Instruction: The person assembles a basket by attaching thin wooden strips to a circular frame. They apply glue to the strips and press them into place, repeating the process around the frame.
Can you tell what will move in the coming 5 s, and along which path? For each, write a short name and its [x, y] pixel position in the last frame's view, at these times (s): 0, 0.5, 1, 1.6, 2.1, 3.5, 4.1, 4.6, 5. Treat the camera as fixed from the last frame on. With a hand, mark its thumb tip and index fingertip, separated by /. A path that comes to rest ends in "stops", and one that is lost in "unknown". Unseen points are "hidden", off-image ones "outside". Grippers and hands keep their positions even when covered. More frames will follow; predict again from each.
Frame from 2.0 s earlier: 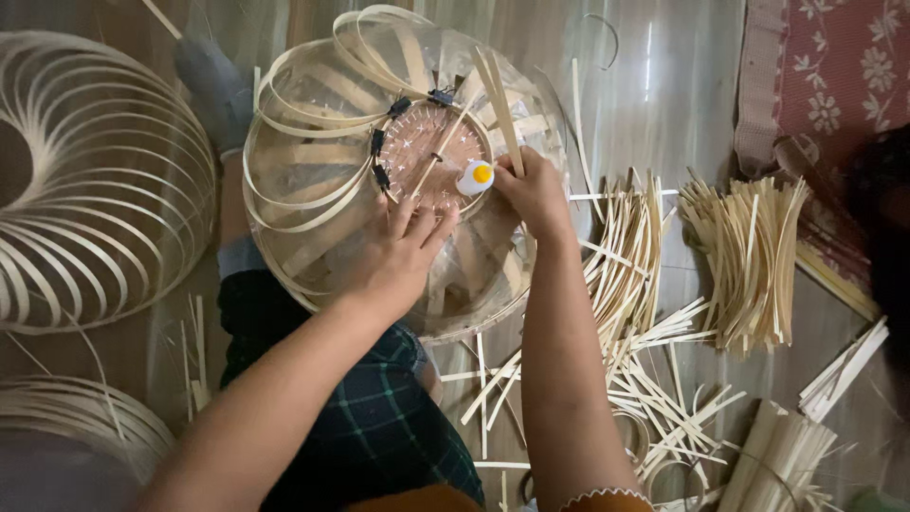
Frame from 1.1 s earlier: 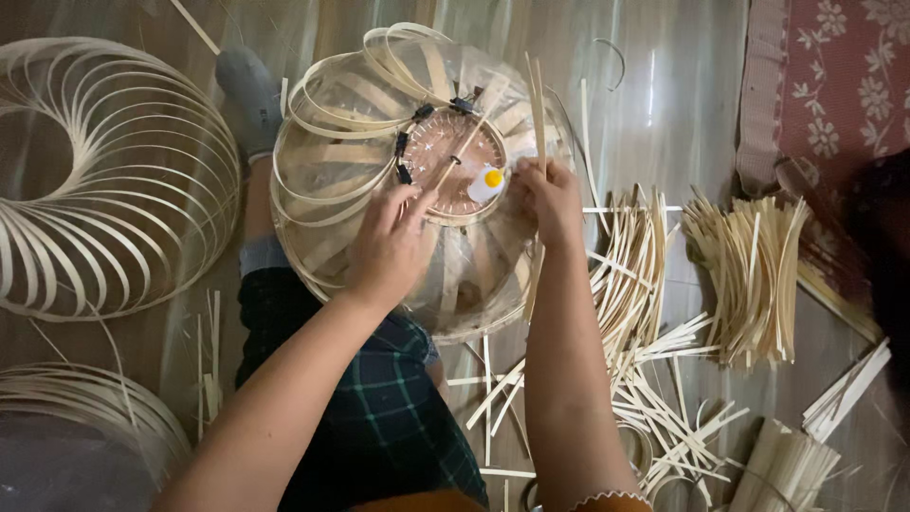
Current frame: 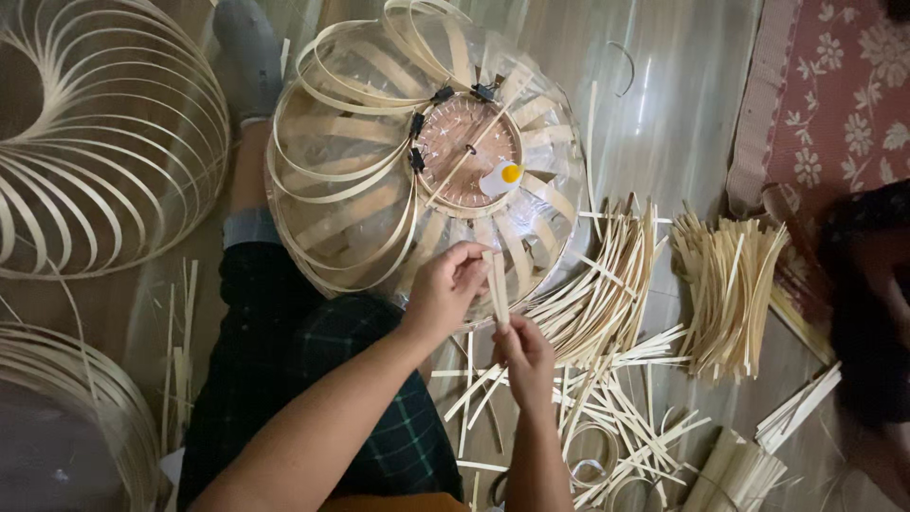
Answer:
white glue bottle with yellow cap: [500, 178] [500, 178] [500, 178] [500, 178] [500, 178] [500, 178] [500, 178] [520, 176] [522, 237]
pair of thin bamboo strips: [499, 296] [492, 276] [506, 261] [507, 253] [510, 280] [548, 279] [551, 283] [511, 272] [525, 302]
left hand: [489, 265]/[491, 255] [460, 243]/[458, 228] [480, 261]/[483, 224] [488, 263]/[487, 229] [491, 258]/[487, 237] [489, 260]/[491, 234] [490, 264]/[492, 234] [495, 266]/[499, 230] [497, 260]/[494, 236]
right hand: [503, 325]/[498, 318] [496, 298]/[496, 292] [505, 273]/[511, 263] [505, 269]/[508, 261] [609, 281]/[606, 261] [516, 242]/[513, 228] [514, 240]/[511, 226] [501, 179]/[521, 154] [505, 250]/[527, 222]

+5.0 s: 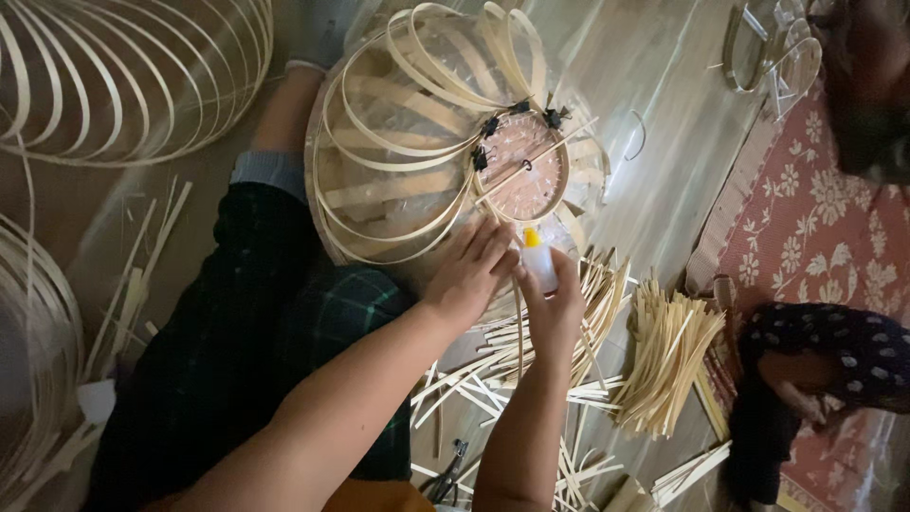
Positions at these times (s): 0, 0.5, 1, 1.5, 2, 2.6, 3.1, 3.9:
white glue bottle with yellow cap: [537, 262] [522, 255] [521, 252] [530, 260] [529, 258] [566, 238] [557, 196] hidden
pair of thin bamboo strips: [519, 324] [574, 325] [574, 326] [578, 335] [581, 334] [513, 308] [566, 315] [554, 315]
left hand: [505, 275]/[509, 252] [498, 273]/[512, 245] [499, 272]/[511, 245] [498, 271]/[513, 245] [495, 274]/[516, 243] [497, 281]/[511, 253] [492, 284]/[508, 258] [500, 268]/[541, 264]
right hand: [519, 269]/[546, 250] [507, 256]/[537, 241] [506, 252]/[536, 239] [518, 261]/[542, 252] [517, 257]/[541, 250] [555, 241]/[570, 231] [542, 195]/[576, 192] [489, 420]/[497, 420]

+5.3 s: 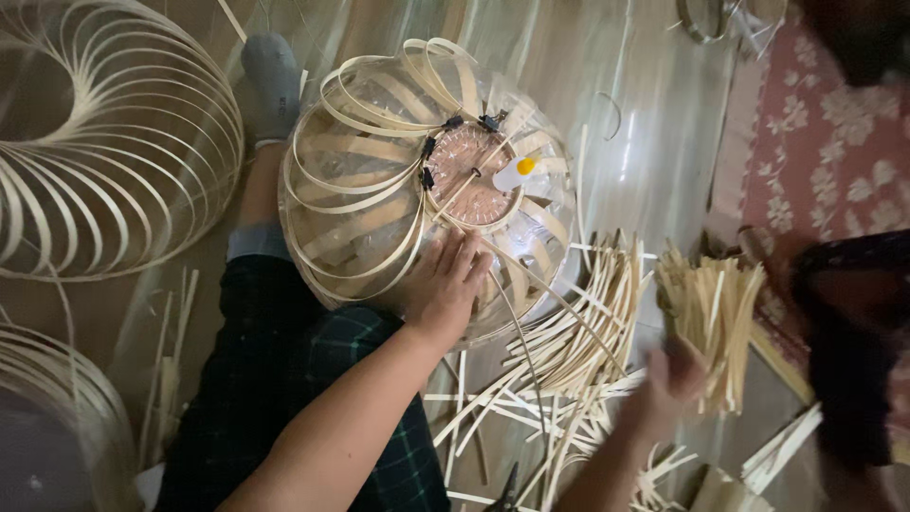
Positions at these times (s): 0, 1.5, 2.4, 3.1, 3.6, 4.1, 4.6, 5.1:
round plastic-covered basket frame: [429, 192] [429, 192] [429, 192] [429, 192] [429, 192] [429, 192] [437, 199] [415, 250]
pair of thin bamboo strips: [537, 316] [502, 309] [483, 315] [462, 340] [461, 328] [479, 258] [488, 253] [523, 248]
black binder clip: hidden [444, 218] [478, 195] stops
left hand: [473, 281]/[484, 254] [474, 282]/[486, 254] [472, 280]/[474, 272] [468, 286]/[470, 280] [471, 282]/[485, 273] [319, 280]/[314, 267] [358, 301]/[346, 288] [361, 308]/[354, 294]
right hand: [654, 352]/[677, 341] [444, 221]/[449, 211] [534, 355]/[534, 337] [458, 343]/[453, 338] [436, 436]/[429, 424] [395, 315]/[395, 311] [410, 344]/[403, 325] [482, 447]/[491, 441]

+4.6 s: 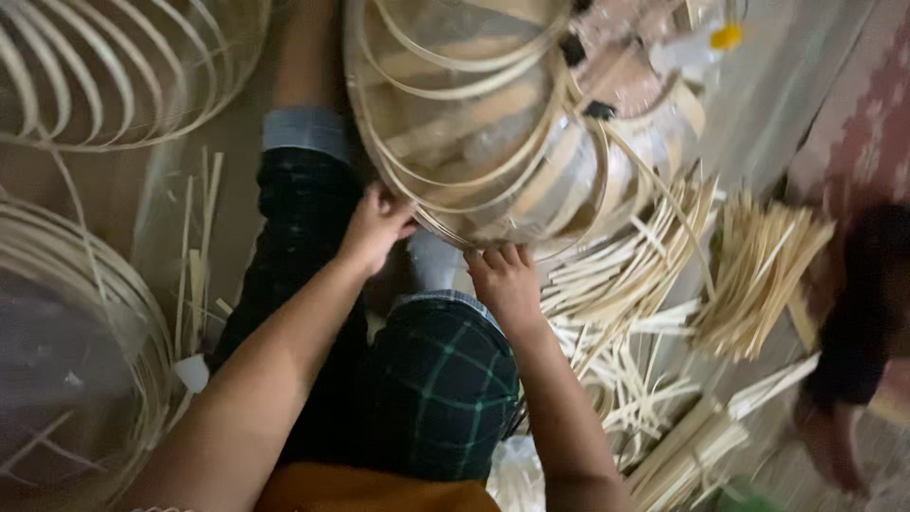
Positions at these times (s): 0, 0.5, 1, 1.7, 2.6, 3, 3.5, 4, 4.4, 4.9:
round plastic-covered basket frame: [533, 85] [483, 147] [469, 139] [583, 118] stops
pair of thin bamboo strips: [603, 192] [656, 198] [717, 206] [717, 206] [717, 206] [627, 213] [617, 213] [616, 207] [615, 205] [616, 213]
dark-handled knife: hidden [506, 329] [505, 321] hidden [551, 299] stops
left hand: [413, 201]/[398, 179] [416, 211]/[407, 189] [415, 226]/[409, 209] [422, 365]/[450, 328] [433, 263]/[448, 252] [422, 257]/[453, 233] [424, 256]/[447, 238] [424, 255]/[458, 234] [442, 266]/[467, 243] [435, 263]/[467, 240]
right hand: [470, 268]/[466, 247] [507, 356]/[517, 352] [498, 329]/[502, 320] [471, 268]/[479, 249] [692, 297]/[733, 294] [539, 290]/[543, 278] [504, 264]/[510, 261] [524, 266]/[533, 256] [654, 257]/[695, 242] [632, 273]/[630, 261]

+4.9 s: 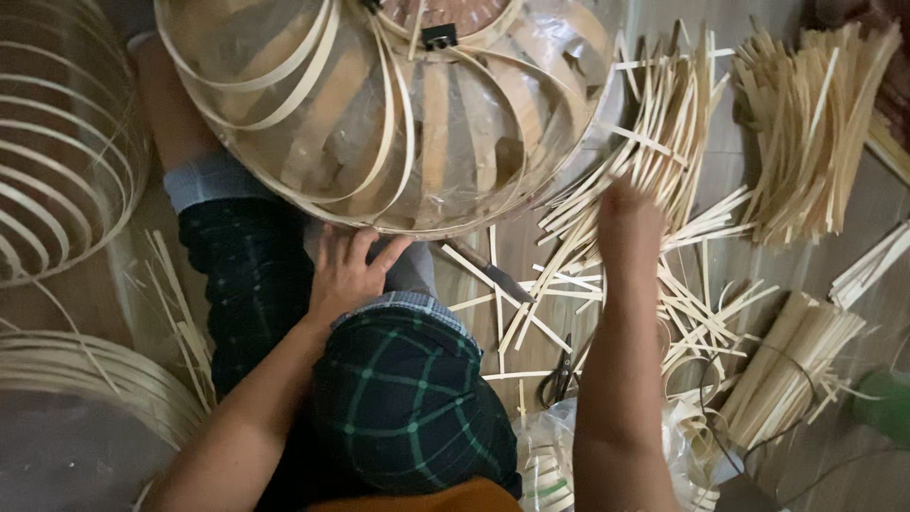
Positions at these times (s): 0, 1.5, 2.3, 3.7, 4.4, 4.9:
pair of thin bamboo strips: [537, 142] [525, 161] [534, 159] [528, 145] [511, 121] [505, 119]
right hand: [611, 191]/[607, 178] [473, 237]/[483, 231] [469, 234]/[476, 226] [452, 249]/[445, 235] [443, 232]/[444, 225] [440, 229]/[440, 222]

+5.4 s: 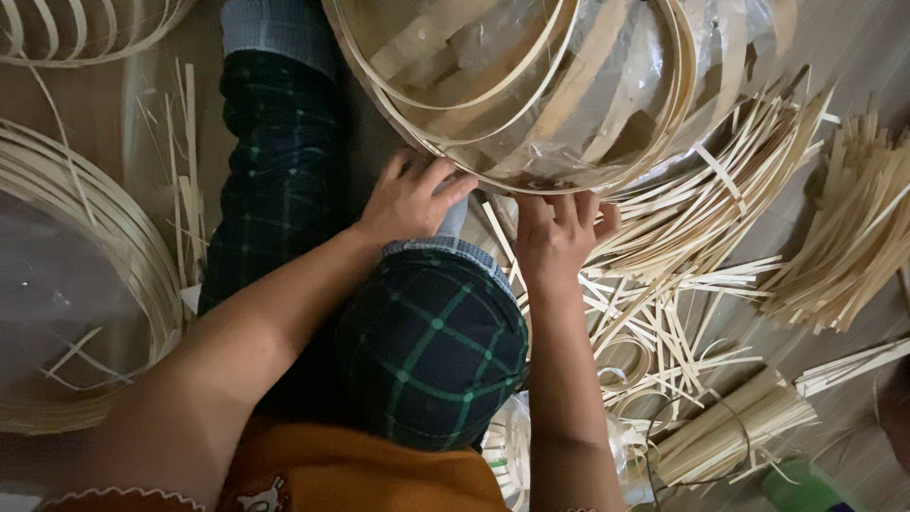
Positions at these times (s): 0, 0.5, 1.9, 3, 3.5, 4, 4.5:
round plastic-covered basket frame: [555, 64] [555, 64] [555, 64] outside outside outside outside
pair of thin bamboo strips: [678, 107] [676, 111] [517, 139] stops
thin bamboo strip: hidden hidden hidden hidden hidden [627, 243] [748, 295]
left hand: [454, 205]/[472, 182] [451, 203]/[481, 186] [434, 195]/[468, 169] [340, 112]/[314, 63] [349, 156]/[356, 132] [343, 165]/[338, 134] [287, 112]/[278, 83]
right hand: [524, 189]/[522, 182] [523, 195]/[528, 190] [609, 230]/[624, 217] [515, 238]/[501, 210] [548, 269]/[544, 261] [595, 236]/[617, 235] [752, 293]/[760, 298]

